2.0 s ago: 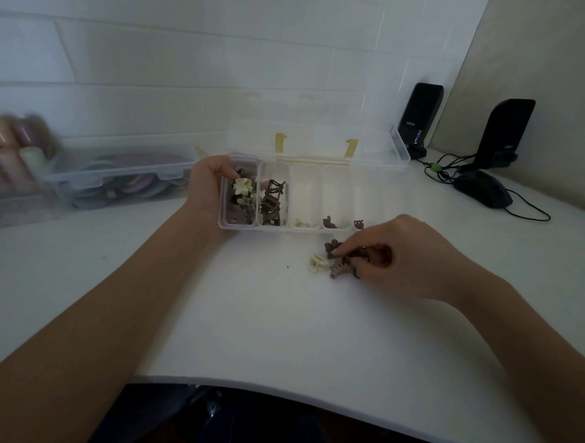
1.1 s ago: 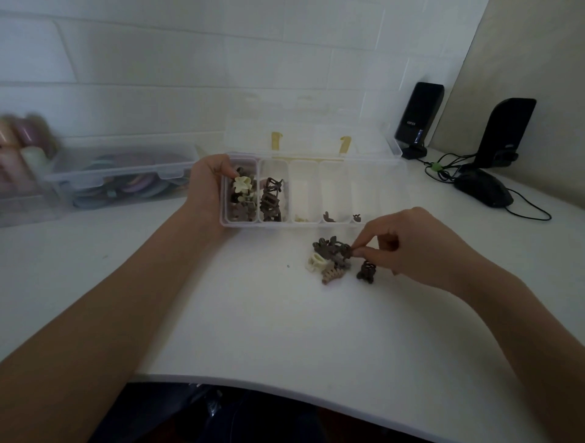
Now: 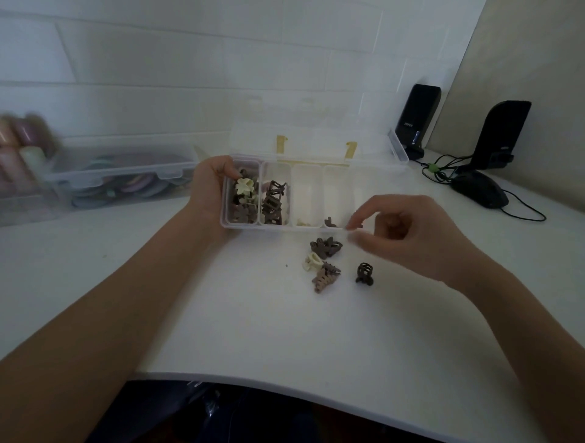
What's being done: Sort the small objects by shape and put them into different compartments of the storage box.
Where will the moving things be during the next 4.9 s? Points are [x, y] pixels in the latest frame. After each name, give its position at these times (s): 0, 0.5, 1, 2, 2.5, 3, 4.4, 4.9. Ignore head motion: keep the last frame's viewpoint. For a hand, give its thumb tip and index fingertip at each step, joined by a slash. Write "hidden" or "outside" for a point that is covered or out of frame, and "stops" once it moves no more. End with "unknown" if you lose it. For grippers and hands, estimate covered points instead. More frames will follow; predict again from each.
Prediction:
dark brown claw clip: [365, 274] [360, 240] [393, 195] hidden hidden hidden hidden hidden
gray-brown flower hair clip: [321, 247] [321, 247] [321, 247] [321, 247] [323, 247] [339, 225] hidden hidden
left hand: [242, 179]/[263, 171] [237, 178]/[257, 170] [235, 178]/[260, 171] [238, 180]/[263, 173] [238, 179]/[255, 172] [238, 180]/[257, 171] [253, 157]/[261, 171] [252, 157]/[261, 169]
right hand: [347, 237]/[352, 233] [357, 244]/[351, 245] [389, 200]/[394, 194] [348, 219]/[342, 226] [332, 246]/[304, 222] [332, 229]/[331, 222] [355, 185]/[334, 185] [344, 241]/[318, 233]

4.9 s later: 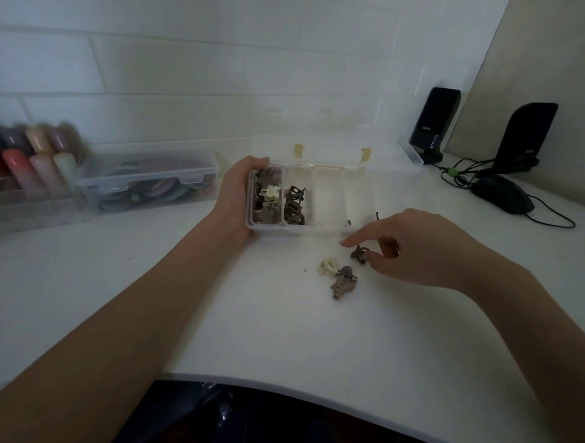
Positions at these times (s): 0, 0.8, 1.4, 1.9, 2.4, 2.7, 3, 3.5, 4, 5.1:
dark openwork hair clip: [360, 255] [347, 220] [373, 198] [366, 193] [365, 203] [380, 185] [379, 191] [341, 209] [320, 230] [317, 228]
cream claw clip: [328, 267] [328, 267] [328, 267] [328, 267] [328, 267] [328, 267] [328, 267] [328, 267] [328, 267] [327, 220]
left hand: [271, 163]/[279, 175] [270, 166]/[281, 175] [267, 170]/[283, 175] [273, 174]/[285, 178] [259, 175]/[280, 174] [256, 175]/[278, 173] [255, 175]/[269, 169] [259, 177]/[274, 173] [262, 178]/[284, 177] [260, 177]/[280, 176]
right hand: [363, 246]/[337, 239] [347, 222]/[353, 215] [360, 214]/[365, 192] [371, 197]/[363, 189] [366, 202]/[368, 198] [383, 188]/[383, 181] [383, 194]/[382, 187] [347, 212]/[345, 204] [337, 211]/[334, 211] [333, 222]/[346, 220]

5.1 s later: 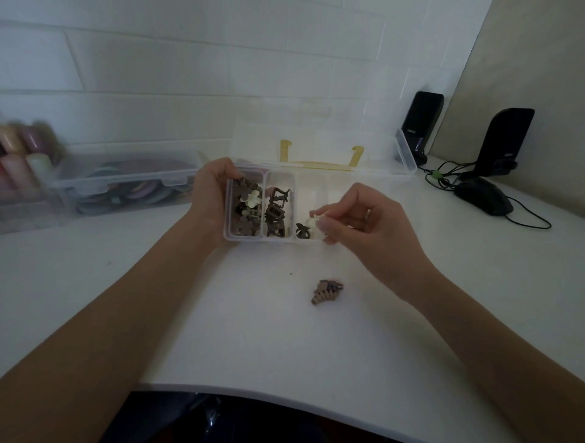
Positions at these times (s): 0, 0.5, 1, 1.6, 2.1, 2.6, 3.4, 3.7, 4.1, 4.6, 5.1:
clear storage box with yellow handle: [319, 204] [333, 210] [324, 206] [321, 204] [311, 203] [313, 205] [309, 199] [309, 199] [324, 208] stops
dark openwork hair clip: [303, 231] [313, 238] [306, 232] [301, 234] [291, 231] [293, 233] [293, 226] [293, 225] [305, 235] stops
cream claw clip: [313, 223] [321, 205] [313, 225] [308, 225] [298, 223] [302, 225] [299, 219] [299, 218] [311, 227] hidden hidden
tan claw clip: [323, 294] [323, 294] [323, 294] [371, 177] [366, 181] [339, 201] [321, 221] [322, 220] [335, 229] hidden hidden
gray rounded claw clip: [334, 286] [334, 286] [334, 286] [334, 286] [334, 286] [334, 286] [334, 271] [329, 248] [352, 199] [343, 223] [342, 220]
left hand: [245, 180]/[265, 178] [257, 183]/[278, 184] [254, 180]/[268, 181] [245, 179]/[267, 179] [234, 177]/[254, 175] [238, 180]/[254, 172] [235, 175]/[255, 175] [236, 176]/[252, 178] [248, 179]/[269, 182] [253, 177]/[274, 180] [249, 177]/[257, 142]
right hand: [318, 225]/[331, 223] [328, 218]/[319, 215] [319, 231]/[312, 236] [365, 177]/[362, 167] [369, 177]/[363, 172] [338, 206]/[340, 197] [328, 258]/[327, 256] [327, 239]/[332, 241] [361, 190]/[364, 200] [403, 171]/[415, 145] [417, 172]/[400, 175]

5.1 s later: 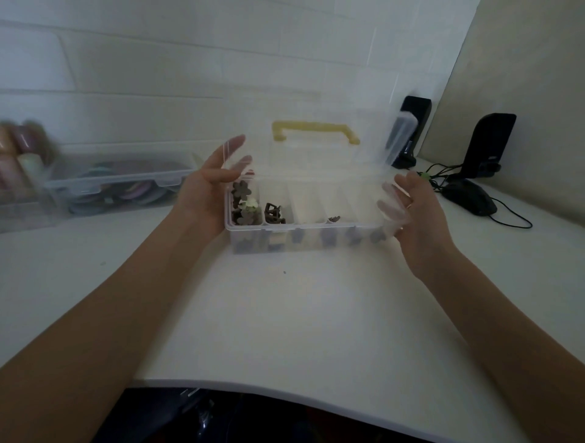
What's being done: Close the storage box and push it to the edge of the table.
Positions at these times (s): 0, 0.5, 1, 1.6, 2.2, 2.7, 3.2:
clear storage box with yellow handle: [313, 208] [315, 213] [314, 209] [317, 226] [318, 242] [313, 228] [281, 174]
dark brown claw clip: [378, 236] [379, 238] [379, 234] [387, 251] hidden hidden hidden
left hand: [244, 178]/[251, 143] [239, 172]/[248, 169] [253, 181]/[261, 156] [248, 188]/[264, 184] [266, 243]/[249, 198] [297, 242]/[302, 200] [266, 183]/[265, 158]
right hand: [405, 173]/[389, 176] [406, 172]/[393, 178] [383, 192]/[390, 173] [390, 201]/[384, 209] [373, 246]/[400, 226] [337, 237]/[350, 205] [295, 178]/[309, 167]

